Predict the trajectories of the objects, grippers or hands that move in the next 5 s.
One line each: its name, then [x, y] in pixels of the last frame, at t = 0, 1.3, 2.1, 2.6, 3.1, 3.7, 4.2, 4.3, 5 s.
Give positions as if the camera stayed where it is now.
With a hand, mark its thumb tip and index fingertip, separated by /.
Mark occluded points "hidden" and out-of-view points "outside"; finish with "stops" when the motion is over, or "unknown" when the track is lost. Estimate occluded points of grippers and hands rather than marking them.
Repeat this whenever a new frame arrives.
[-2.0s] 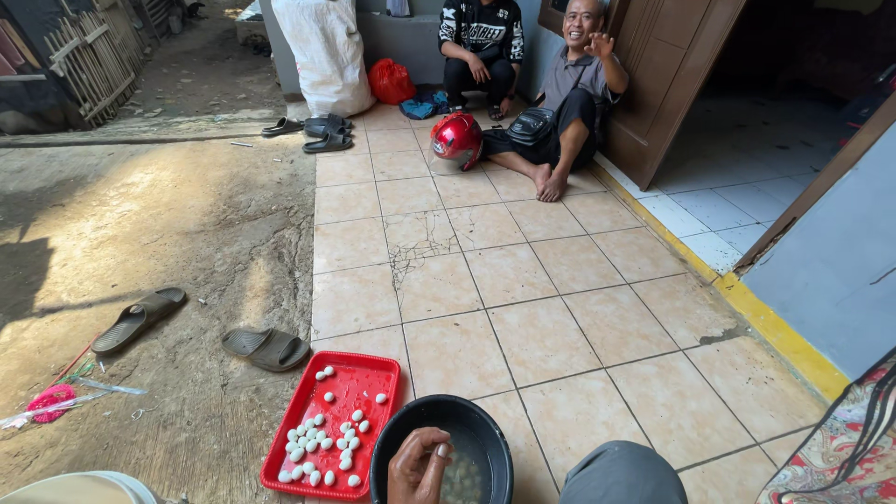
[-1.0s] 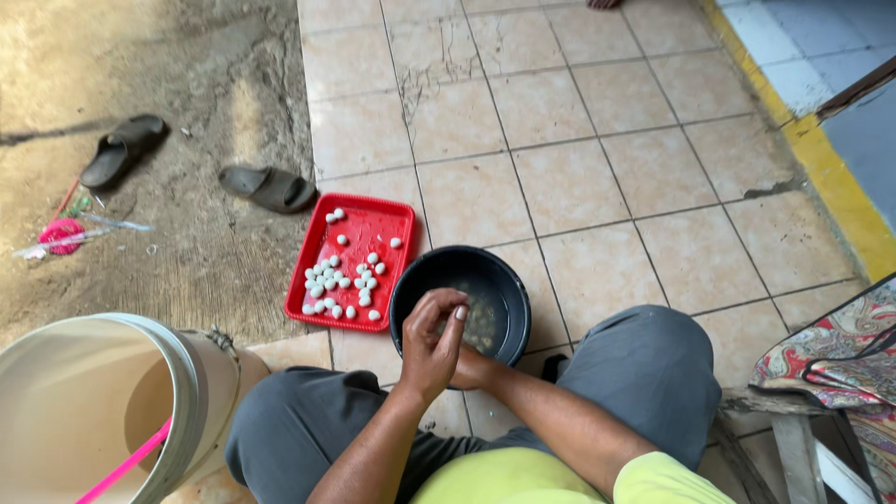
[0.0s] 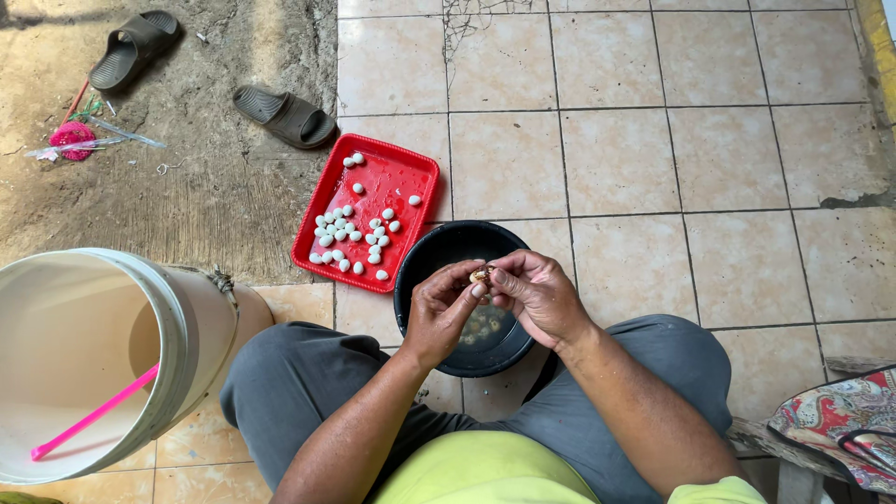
left hand: [482, 287]/[485, 266] [476, 279]/[492, 266] [466, 269]/[479, 263] [464, 267]/[483, 278] [485, 282]/[495, 269] [469, 272]/[480, 266] [478, 284]/[475, 251] [475, 286]/[471, 257] [479, 290]/[477, 266]
right hand: [501, 272]/[494, 267] [505, 275]/[500, 265] [489, 284]/[491, 272] [487, 289]/[483, 275] [500, 277]/[497, 268] [505, 271]/[505, 265] [505, 265]/[503, 258] [499, 273]/[497, 262] [485, 275]/[484, 263]

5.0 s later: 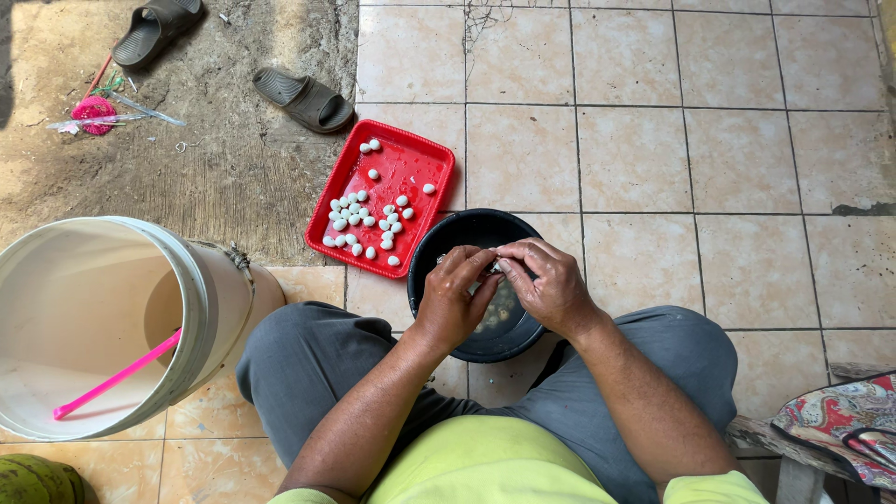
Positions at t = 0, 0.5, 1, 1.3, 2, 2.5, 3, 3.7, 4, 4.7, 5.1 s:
left hand: [496, 277]/[495, 253] [498, 276]/[495, 250] [494, 279]/[493, 253] [496, 282]/[493, 257] [496, 280]/[490, 258] [479, 262]/[490, 246] [497, 279]/[496, 261] [473, 259]/[485, 239] [483, 264]/[491, 247] [497, 276]/[492, 257] [500, 279]/[494, 259]
right hand: [503, 263]/[502, 250] [511, 249]/[508, 241] [507, 265]/[505, 251] [508, 266]/[509, 257] [507, 268]/[499, 258] [522, 258]/[517, 250] [509, 268]/[505, 258] [529, 259]/[516, 255] [516, 267]/[511, 255] [508, 269]/[506, 253] [514, 264]/[514, 255]

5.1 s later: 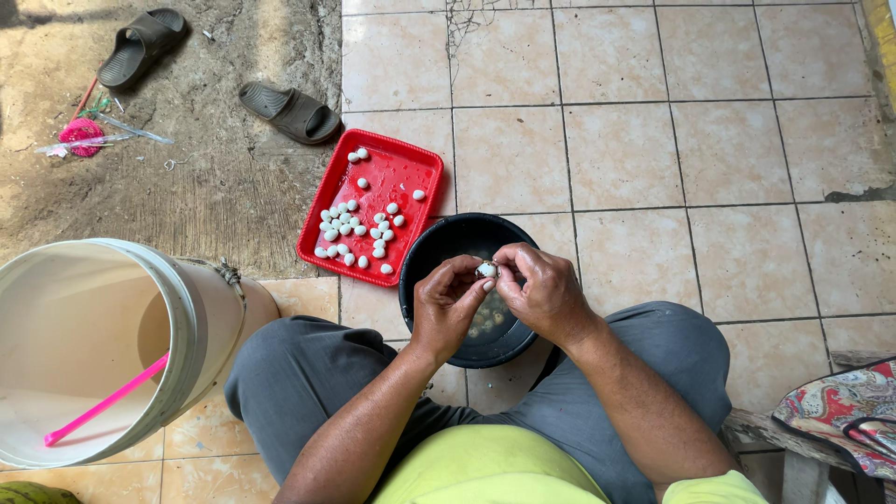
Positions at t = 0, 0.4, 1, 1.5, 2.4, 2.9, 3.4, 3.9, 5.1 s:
small quail egg: [487, 269] [485, 261] [478, 272] [465, 256] [476, 281] [483, 276] [475, 262] [458, 255] hidden
left hand: [489, 283]/[482, 263] [476, 269]/[487, 252] [487, 280]/[488, 257] [470, 266]/[471, 237] [484, 293]/[477, 242] [496, 289]/[486, 250] [482, 271]/[479, 247] [462, 268]/[455, 244] [483, 290]/[490, 264]
right hand: [502, 268]/[501, 259] [505, 263]/[503, 254] [501, 273]/[500, 263] [504, 258]/[502, 254] [481, 286]/[479, 267] [495, 265]/[490, 255] [513, 247]/[514, 233] [507, 274]/[512, 244] [496, 271]/[490, 254]

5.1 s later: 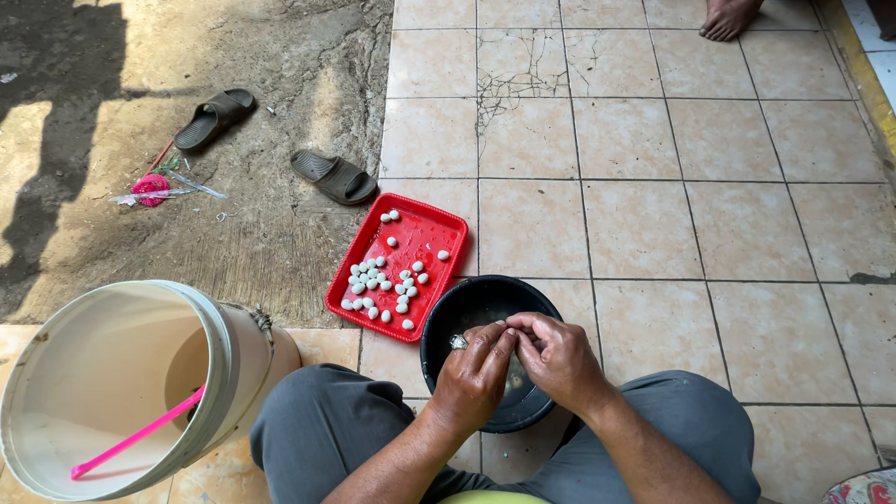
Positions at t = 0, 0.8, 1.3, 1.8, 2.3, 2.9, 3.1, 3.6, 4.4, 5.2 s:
left hand: [504, 353]/[512, 327] [484, 326]/[487, 308] [492, 331]/[491, 316] [510, 340]/[502, 325] [509, 339]/[506, 325] [495, 333]/[503, 315] [488, 326]/[498, 310] [496, 333]/[502, 314] [497, 346]/[497, 313] [396, 268]/[399, 267]

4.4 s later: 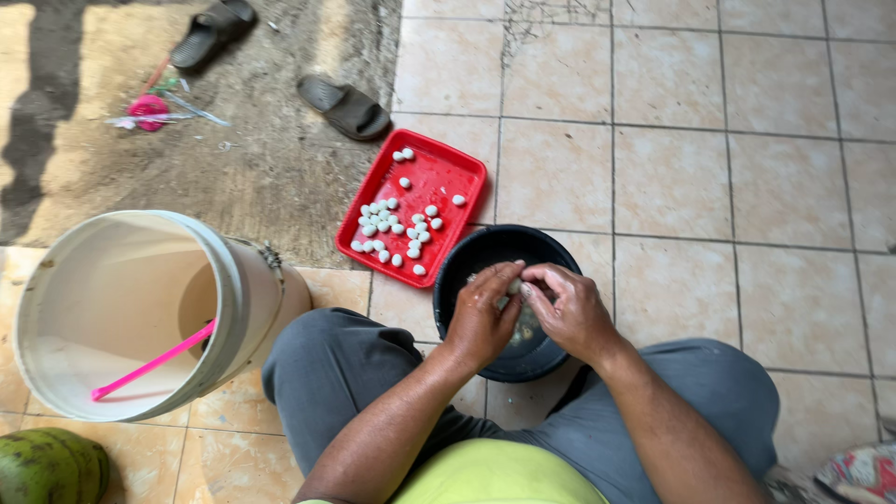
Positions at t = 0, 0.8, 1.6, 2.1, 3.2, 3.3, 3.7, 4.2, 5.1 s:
small quail egg: [514, 287] hidden [415, 156] stops
left hand: [517, 297]/[520, 263] [411, 209]/[414, 208] [528, 286]/[533, 274] [504, 310]/[510, 296] [536, 307]/[535, 290] [539, 308]/[537, 292] [542, 307]/[539, 292] [499, 256]/[497, 243] [506, 285]/[504, 263]
right hand: [526, 287]/[525, 273] [520, 291]/[512, 276] [506, 300]/[501, 294] [516, 324]/[504, 308] [468, 337]/[464, 303] [464, 340]/[457, 313] [465, 336]/[459, 317] [503, 284]/[496, 270] [523, 281]/[522, 271]

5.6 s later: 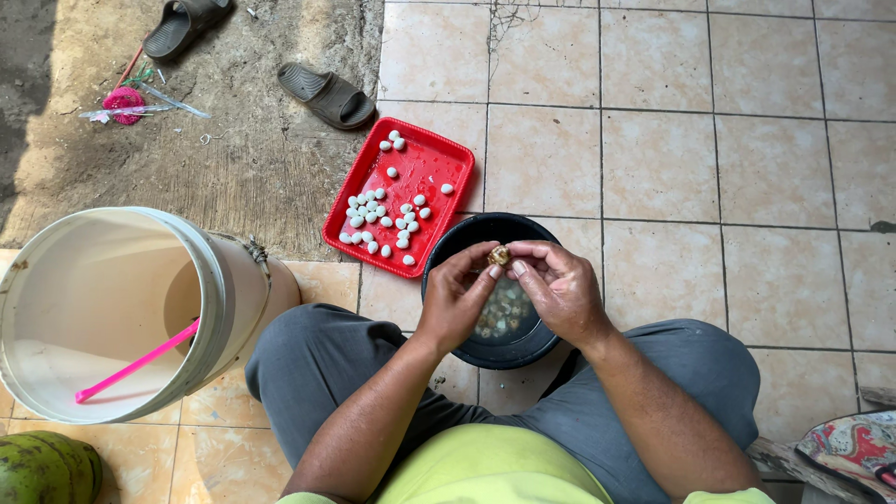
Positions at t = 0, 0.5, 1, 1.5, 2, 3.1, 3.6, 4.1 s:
small quail egg: [498, 255] [511, 270] [512, 277] [507, 268] [511, 277] stops
left hand: [499, 270]/[500, 246] [508, 286]/[509, 260] [510, 291]/[512, 266] [498, 277]/[507, 253] [511, 292]/[512, 263] [497, 280]/[507, 261] [498, 278]/[508, 264] [506, 284]/[510, 268]
right hand: [517, 266]/[513, 249] [522, 270]/[525, 245] [524, 274]/[525, 254] [527, 270]/[524, 261] [521, 274]/[521, 259] [526, 275]/[523, 270] [517, 273]/[515, 262] [522, 274]/[523, 262]

